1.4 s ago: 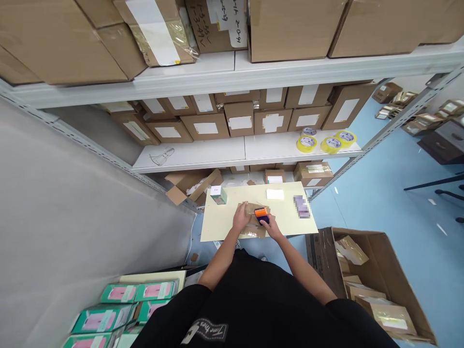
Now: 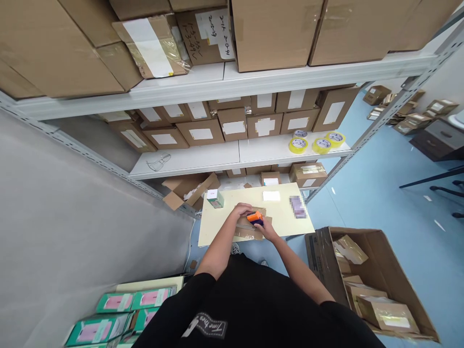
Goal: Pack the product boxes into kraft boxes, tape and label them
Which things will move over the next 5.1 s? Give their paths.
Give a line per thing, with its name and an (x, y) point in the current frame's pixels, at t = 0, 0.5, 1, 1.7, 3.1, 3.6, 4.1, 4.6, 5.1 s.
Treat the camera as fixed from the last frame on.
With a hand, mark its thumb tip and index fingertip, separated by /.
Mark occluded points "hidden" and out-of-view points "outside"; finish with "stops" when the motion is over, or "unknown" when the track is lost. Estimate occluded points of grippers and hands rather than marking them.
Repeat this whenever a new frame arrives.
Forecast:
orange tape dispenser: (254, 218) (255, 219) (257, 225) (258, 226) (258, 224) (257, 226) (258, 228) (258, 231) (257, 233)
left hand: (256, 208)/(253, 207) (254, 206)/(253, 207) (261, 213)/(262, 214) (256, 205)/(258, 202) (257, 200)/(258, 196) (261, 204)/(259, 207) (253, 196)/(251, 198) (255, 207)/(254, 204) (256, 212)/(255, 211)
right hand: (255, 224)/(257, 216) (255, 225)/(256, 217) (256, 233)/(257, 228) stops

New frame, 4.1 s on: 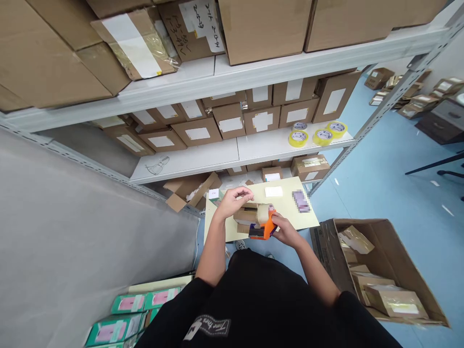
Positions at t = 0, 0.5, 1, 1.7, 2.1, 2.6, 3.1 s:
left hand: (253, 196)/(252, 198) (257, 207)/(255, 203) (257, 212)/(256, 211) (258, 215)/(259, 209) (256, 213)/(256, 206) (256, 211)/(255, 211) (251, 204)/(251, 208)

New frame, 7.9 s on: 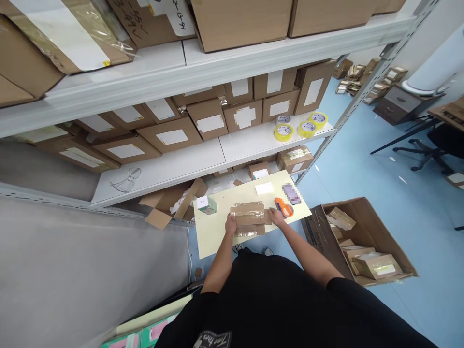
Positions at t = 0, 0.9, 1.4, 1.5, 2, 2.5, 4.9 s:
small kraft cardboard box: (249, 217) (244, 215) (246, 218) (245, 217) (248, 205) (246, 201) (239, 261)
right hand: (269, 210)/(268, 214) (261, 205)/(261, 209) unknown

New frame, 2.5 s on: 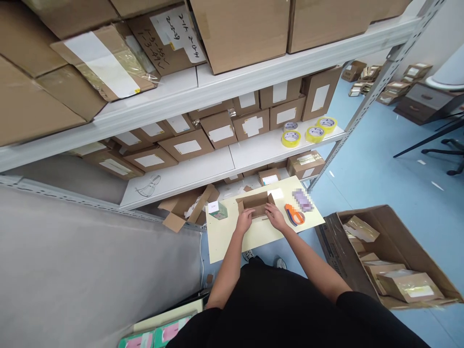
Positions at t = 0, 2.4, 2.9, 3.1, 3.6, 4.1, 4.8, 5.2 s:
small kraft cardboard box: (255, 206) (247, 267) outside outside outside outside outside outside
right hand: (267, 211)/(263, 206) (239, 250)/(244, 250) (210, 346)/(201, 337) outside outside outside outside outside

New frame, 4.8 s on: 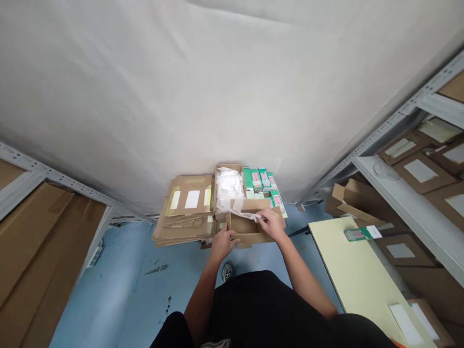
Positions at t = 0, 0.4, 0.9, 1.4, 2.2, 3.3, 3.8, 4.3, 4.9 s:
small kraft cardboard box: (249, 224) (301, 229) (377, 274) (381, 263) (382, 264) (380, 263) (381, 262) (380, 263) (349, 261)
green product box: (362, 233) (362, 233) (362, 233) (362, 233) (355, 221) (372, 266) (372, 263) (369, 264) (337, 260)
white foam padding sheet: (245, 214) (301, 231) (372, 271) (376, 257) (373, 255) hidden hidden hidden hidden
left hand: (238, 241)/(237, 236) (282, 241)/(282, 237) (346, 266)/(350, 263) (351, 253)/(359, 253) (360, 221)/(365, 215) unknown
right hand: (257, 218)/(254, 217) (310, 235)/(309, 226) (400, 288)/(407, 281) (389, 266)/(394, 263) (354, 222)/(361, 218) (402, 284)/(402, 284) (397, 284)/(409, 292) (390, 287)/(396, 285) (379, 278)/(380, 270)

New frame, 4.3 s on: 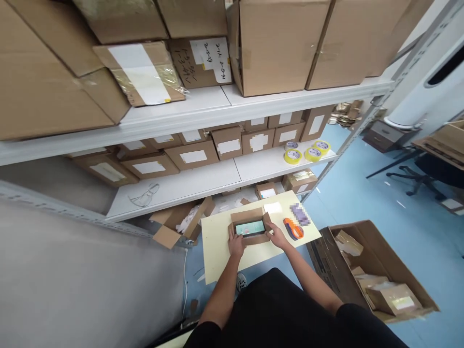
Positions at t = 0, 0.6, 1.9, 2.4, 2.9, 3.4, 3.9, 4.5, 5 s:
small kraft cardboard box: (249, 228) (252, 272) outside outside outside outside outside (238, 293) (259, 238)
green product box: (250, 228) (252, 271) outside outside outside outside outside (245, 281) (243, 262)
white foam padding sheet: hidden hidden outside outside hidden hidden outside (225, 319) (251, 240)
left hand: (244, 247)/(244, 240) (259, 298)/(256, 289) outside outside outside outside outside (247, 329)/(244, 323) (248, 259)/(250, 252)
right hand: (266, 233)/(263, 224) (263, 251)/(256, 243) outside outside unknown

